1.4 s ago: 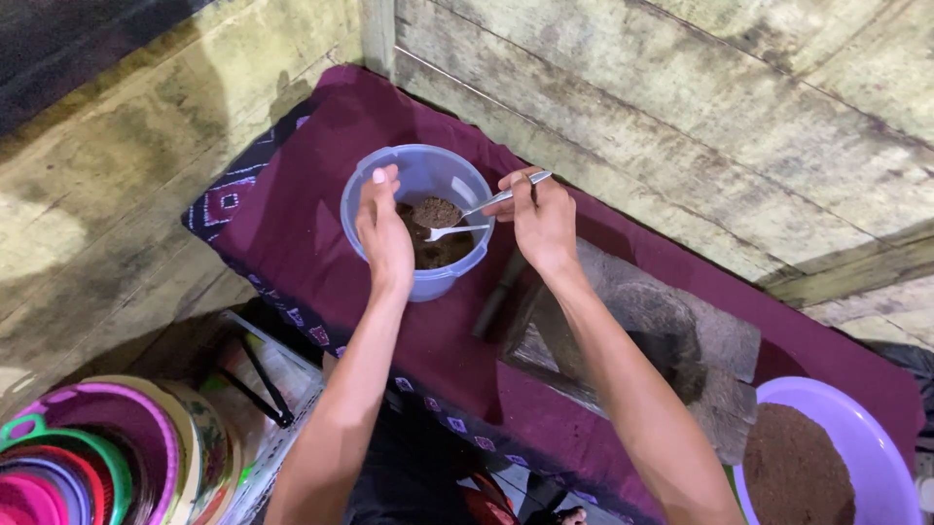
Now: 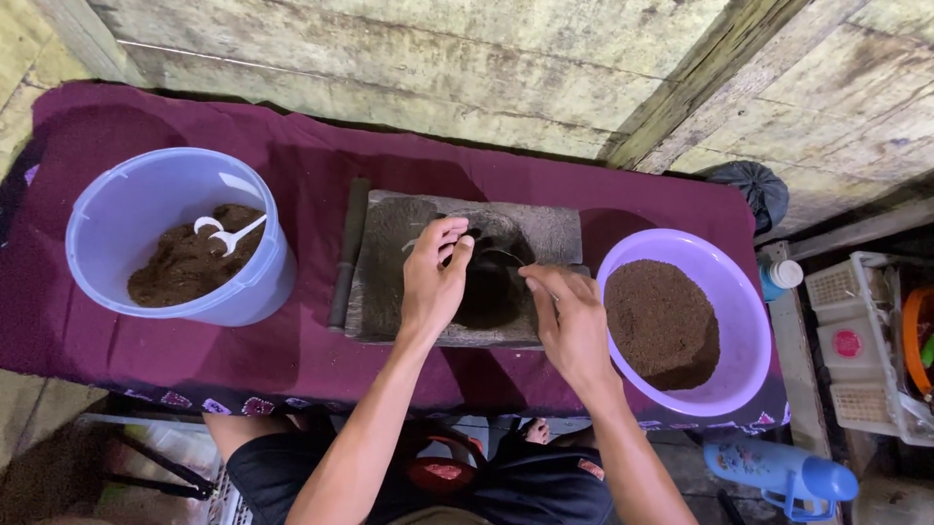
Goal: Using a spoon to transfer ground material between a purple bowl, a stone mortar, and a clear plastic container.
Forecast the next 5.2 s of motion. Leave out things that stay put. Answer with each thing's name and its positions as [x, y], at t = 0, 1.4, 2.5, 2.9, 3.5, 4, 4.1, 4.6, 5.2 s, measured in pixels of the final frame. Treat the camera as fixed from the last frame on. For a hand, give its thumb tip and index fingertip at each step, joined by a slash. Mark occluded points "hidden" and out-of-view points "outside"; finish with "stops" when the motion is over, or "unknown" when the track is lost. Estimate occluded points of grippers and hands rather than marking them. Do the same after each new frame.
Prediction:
metal spoon: [506, 257] [666, 352] [693, 335] [679, 318] [645, 272] [634, 275] [632, 277] [633, 271] [597, 280]
left hand: [470, 240]/[468, 223] [619, 321]/[634, 304] [613, 326]/[627, 306] [607, 325]/[626, 306] [607, 310]/[617, 279] [606, 311]/[602, 277] [610, 319]/[601, 282] [624, 347]/[611, 299] [253, 265]/[266, 251]
right hand: [534, 282]/[519, 272] [698, 366]/[686, 365] [742, 340]/[723, 333] [730, 329]/[711, 322] [650, 254]/[646, 258] [616, 237]/[614, 231] [615, 237]/[611, 228] [634, 243]/[630, 228] [442, 200]/[429, 191]

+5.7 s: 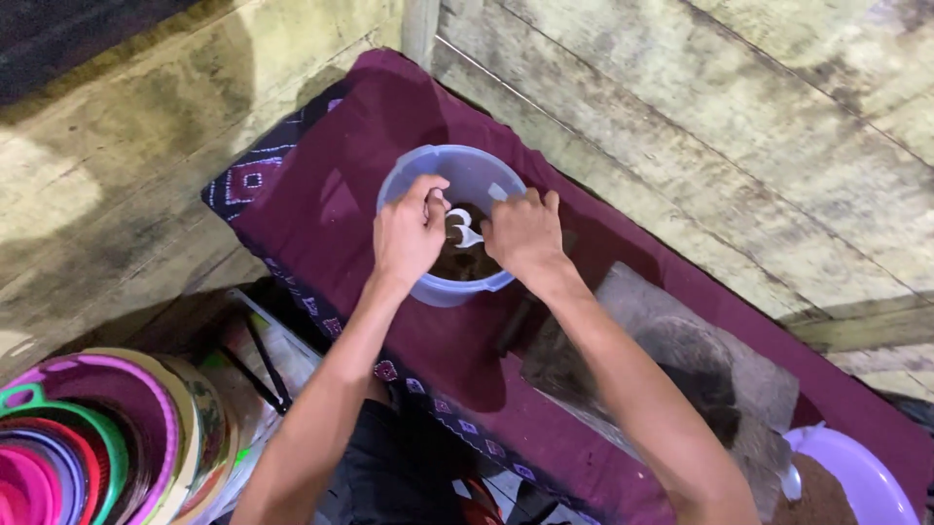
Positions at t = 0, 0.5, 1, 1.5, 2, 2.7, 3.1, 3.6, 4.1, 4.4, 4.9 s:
white plastic spoon: [473, 236] [470, 220] [481, 212] [458, 221] [477, 182] [494, 163] [476, 210] [454, 205] [481, 197] stops
white plastic spoon: [460, 216] hidden hidden hidden [453, 200] [455, 177] [463, 222] [451, 218] [463, 224] stops
left hand: [434, 194]/[445, 187] [424, 195]/[435, 184] [424, 196]/[433, 182] [424, 197]/[433, 183] [421, 198]/[430, 180] [420, 198]/[429, 182] [421, 197]/[430, 185] [416, 196]/[427, 183] [431, 182]/[440, 173] [429, 195]/[432, 196] [428, 193]/[429, 202]
right hand: [485, 223]/[499, 225] [498, 222]/[495, 221] [500, 207]/[505, 213] [469, 221]/[471, 223] [504, 174]/[494, 177] [514, 160]/[504, 158] [497, 207]/[492, 207] [470, 218]/[480, 218] [504, 210]/[506, 210] [499, 210]/[505, 211] [493, 197]/[499, 197]

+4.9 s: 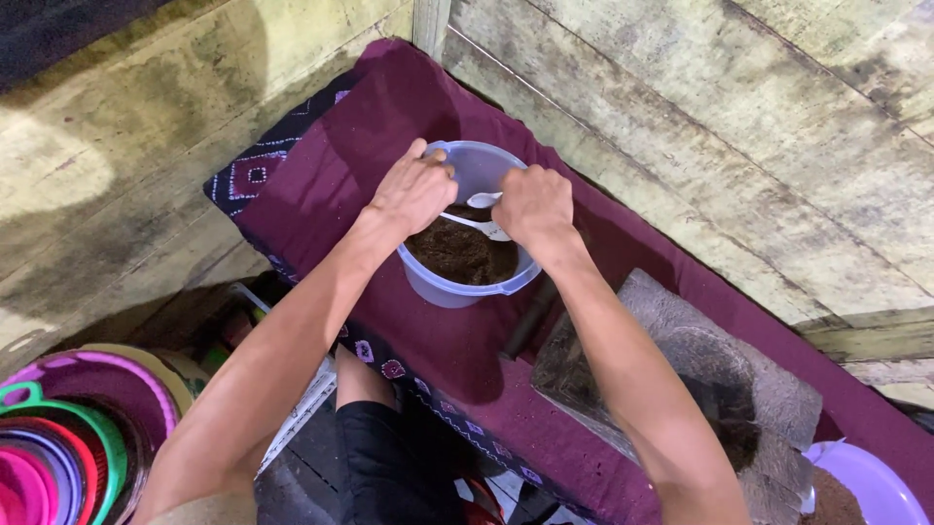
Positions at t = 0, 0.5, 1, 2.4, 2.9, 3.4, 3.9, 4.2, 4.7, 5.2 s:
white plastic spoon: [489, 198] [469, 216] [472, 222] [510, 195] [502, 205] [499, 214] [496, 217] [488, 237] [484, 244] [482, 235]
white plastic spoon: [476, 225] [476, 225] [473, 235] [454, 193] [464, 201] [470, 206] [473, 193] [475, 184] stops
left hand: [438, 193]/[440, 203] [429, 204]/[437, 202] [429, 228]/[436, 223] [433, 174]/[436, 175] [461, 164]/[462, 169] [473, 175]/[469, 179] [471, 175]/[494, 156] [458, 218]/[459, 214] [454, 218]/[454, 222] [438, 216]/[460, 185]
right hand: [507, 199]/[513, 199] [483, 204]/[483, 206] [488, 211]/[486, 206] [531, 206]/[528, 200] [520, 214]/[523, 216] [516, 225]/[521, 224] [512, 225]/[515, 222] [495, 247]/[510, 238] [502, 242]/[498, 242] [506, 230]/[500, 231]

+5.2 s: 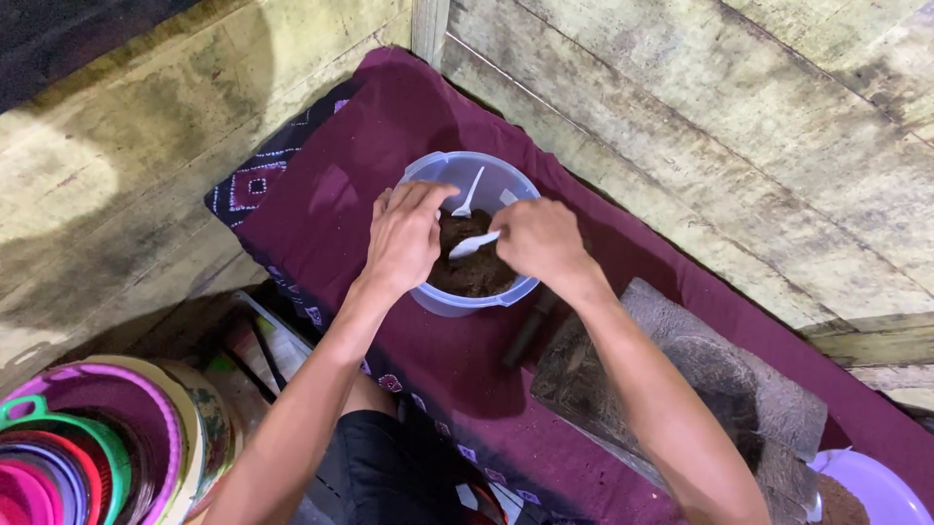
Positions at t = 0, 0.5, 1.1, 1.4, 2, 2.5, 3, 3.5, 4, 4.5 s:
white plastic spoon: [479, 242] [479, 261] [471, 271] [477, 261] [484, 246] [512, 228] [592, 254] [736, 381] [696, 399] [674, 405]
left hand: [434, 225]/[455, 194] [439, 222]/[454, 213] [438, 219]/[453, 216] [435, 217]/[455, 213] [447, 196]/[448, 187] [424, 165]/[463, 170] [512, 189]/[558, 195] [695, 294]/[705, 293] [706, 334]/[710, 333] [708, 335]/[713, 336]
right hand: [502, 237]/[497, 238] [495, 253]/[503, 260] [478, 267]/[488, 270] [495, 257]/[494, 261] [511, 249]/[503, 249] [535, 227]/[529, 232] [618, 255]/[613, 269] [777, 389]/[759, 394] [727, 419]/[721, 419] [701, 427]/[705, 428]

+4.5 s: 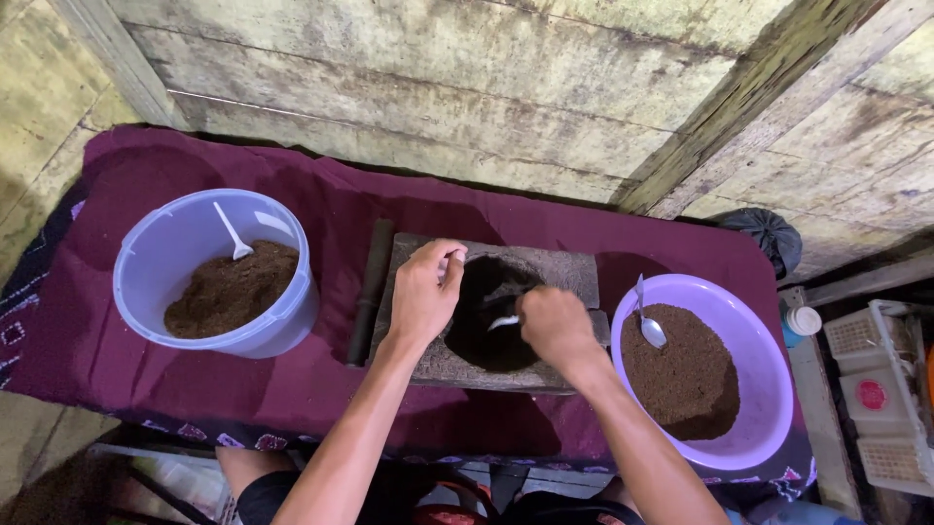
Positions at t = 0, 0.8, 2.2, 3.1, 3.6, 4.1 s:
white plastic spoon: [506, 321] [507, 310] [509, 305] [507, 313] [282, 258] [241, 287]
left hand: [459, 255]/[466, 253] [446, 265]/[453, 257] [449, 266]/[454, 262] [424, 266]/[430, 260] [173, 258]/[174, 246] [165, 280]/[175, 248]
right hand: [532, 327]/[537, 325] [534, 311]/[534, 318] [534, 320]/[531, 315] [531, 328]/[526, 320] [313, 258]/[309, 258] [266, 289]/[269, 287]

